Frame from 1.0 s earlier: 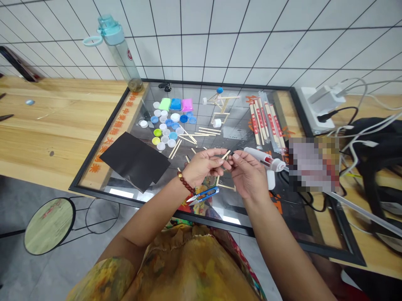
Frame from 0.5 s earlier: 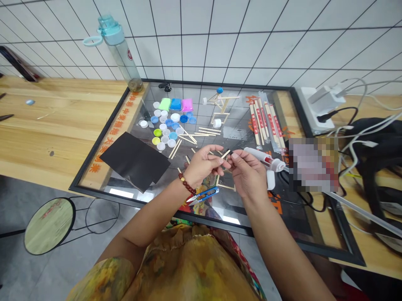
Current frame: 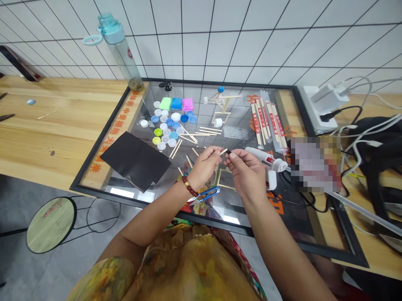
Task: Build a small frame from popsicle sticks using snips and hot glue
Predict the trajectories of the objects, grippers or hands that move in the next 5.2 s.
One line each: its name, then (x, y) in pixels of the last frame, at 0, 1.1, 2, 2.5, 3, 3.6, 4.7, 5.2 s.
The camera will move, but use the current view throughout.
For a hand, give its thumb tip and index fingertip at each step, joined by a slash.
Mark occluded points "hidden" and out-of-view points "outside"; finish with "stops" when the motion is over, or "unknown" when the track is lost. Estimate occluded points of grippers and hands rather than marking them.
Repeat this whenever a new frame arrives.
left hand: (219, 152)/(223, 153) (225, 149)/(223, 156) (225, 149)/(221, 154) (226, 150)/(222, 153) (222, 152)/(223, 152) (218, 154)/(224, 156) (223, 154)/(224, 161) (225, 156)/(227, 160)
right hand: (230, 154)/(232, 153) (228, 154)/(228, 148) (226, 153)/(225, 154) (226, 153)/(225, 154) (226, 154)/(225, 153) (231, 153)/(230, 149) (226, 161)/(226, 156) (226, 158)/(226, 157)

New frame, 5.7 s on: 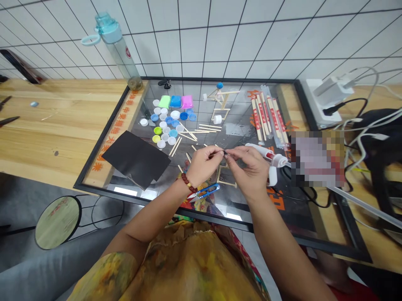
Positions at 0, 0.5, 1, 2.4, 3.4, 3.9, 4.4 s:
right hand: (227, 157)/(225, 151) (229, 155)/(225, 154) (227, 158)/(228, 158) (230, 155)/(229, 151) (229, 157)/(228, 153) (231, 156)/(230, 154) (236, 152)/(231, 148)

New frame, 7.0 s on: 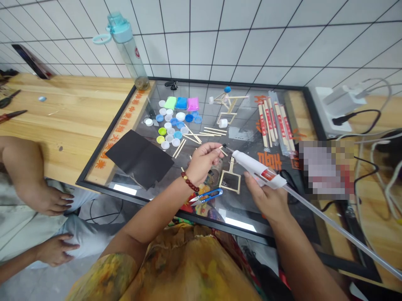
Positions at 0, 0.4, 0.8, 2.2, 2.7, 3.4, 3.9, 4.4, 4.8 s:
white hot glue gun: (260, 171) (260, 171) (260, 171) (267, 161) (270, 160) stops
short wooden stick: (220, 148) (221, 148) (221, 148) (219, 147) (214, 140) (211, 137) (219, 152) stops
small black piece: (225, 145) (225, 146) (224, 145) (223, 146) (217, 138) (215, 135) (224, 153) stops
left hand: (221, 149)/(222, 147) (221, 149)/(222, 148) (222, 149)/(222, 148) (221, 149)/(221, 148) (216, 141)/(214, 140) (211, 138)/(211, 137) (216, 150)/(221, 152) (218, 153)/(223, 152) (220, 153)/(224, 153)
right hand: (245, 175)/(247, 183) (245, 175)/(245, 181) (245, 175)/(246, 181) (255, 163)/(258, 163) (262, 180)/(275, 172) (219, 153)/(217, 154) (238, 154)/(233, 155) stops

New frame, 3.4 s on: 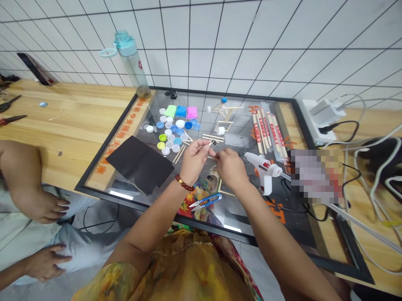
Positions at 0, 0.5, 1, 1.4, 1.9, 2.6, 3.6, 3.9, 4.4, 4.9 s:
short wooden stick: (210, 144) (218, 158) (220, 159) (221, 159) (220, 159) (221, 159) (220, 161) (220, 158) (219, 155) (220, 158)
small black piece: (214, 142) (223, 159) (224, 160) (225, 160) (224, 160) (226, 160) (224, 160) (224, 157) (223, 154) (224, 159)
left hand: (210, 145)/(210, 144) (215, 156)/(219, 158) (217, 159)/(222, 159) (219, 160)/(222, 159) (219, 159)/(222, 159) (221, 161)/(222, 159) (219, 161)/(221, 160) (220, 158)/(221, 157) (218, 155)/(219, 155) (217, 158)/(220, 158)
right hand: (218, 159)/(216, 160) (236, 160)/(231, 161) stops

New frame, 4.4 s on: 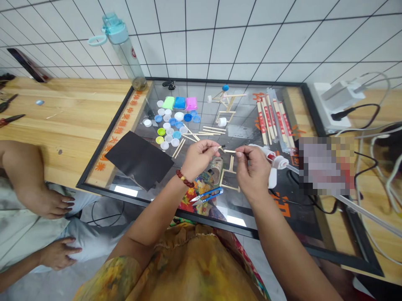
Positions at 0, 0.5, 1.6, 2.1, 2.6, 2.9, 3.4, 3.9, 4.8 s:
short wooden stick: (219, 148) (220, 151) (219, 153) (220, 154) (217, 146) (213, 144) (208, 145) (207, 146) (171, 159)
small black piece: (224, 146) (224, 151) (224, 153) (224, 152) (222, 143) (217, 140) (211, 137) (209, 136) hidden
short wooden stick: (230, 151) (229, 152) (228, 153) (228, 153) (225, 154) (222, 150) stops
left hand: (218, 148)/(219, 147) (217, 151)/(221, 150) (215, 154)/(221, 153) (216, 154)/(222, 154) (217, 144)/(219, 148) (213, 141)/(216, 146) (213, 141)/(210, 144) (209, 139)/(206, 137) (175, 160)/(173, 159)
right hand: (240, 153)/(236, 153) (239, 152)/(234, 153) (238, 153)/(234, 153) (236, 152)/(232, 154) (232, 154)/(230, 156) (229, 155)/(228, 157) (224, 159)/(223, 157) (224, 160)/(221, 159) (198, 157)/(191, 152)

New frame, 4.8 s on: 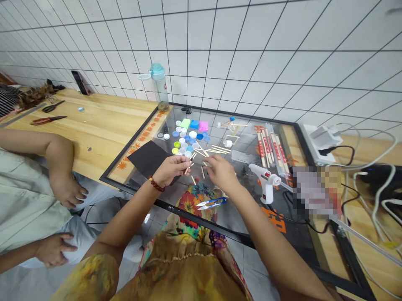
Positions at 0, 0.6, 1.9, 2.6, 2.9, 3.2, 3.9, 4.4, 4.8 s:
short wooden stick: (189, 164) (146, 141) (208, 158) (216, 166) (208, 161) (205, 163) (203, 169) stops
small black piece: hidden hidden (209, 151) (220, 160) (217, 161) (215, 163) (209, 166) stops
small black piece: hidden hidden (216, 182) (229, 175) (230, 174) (227, 176) (228, 174) (217, 177) (186, 164)
left hand: (193, 165)/(190, 165) (151, 136)/(150, 137) (212, 152)/(208, 153) (224, 164)/(215, 162) (209, 164)/(206, 159) (206, 167)/(206, 161) (200, 158)/(200, 157) (218, 175)/(214, 177) (189, 167)/(185, 166)
right hand: (208, 168)/(202, 164) (209, 152)/(206, 151) (218, 183)/(217, 182) (230, 177)/(231, 177) (231, 176)/(232, 177) (229, 178)/(229, 179) (229, 177)/(229, 178) (223, 181)/(222, 179) (213, 171)/(208, 171)

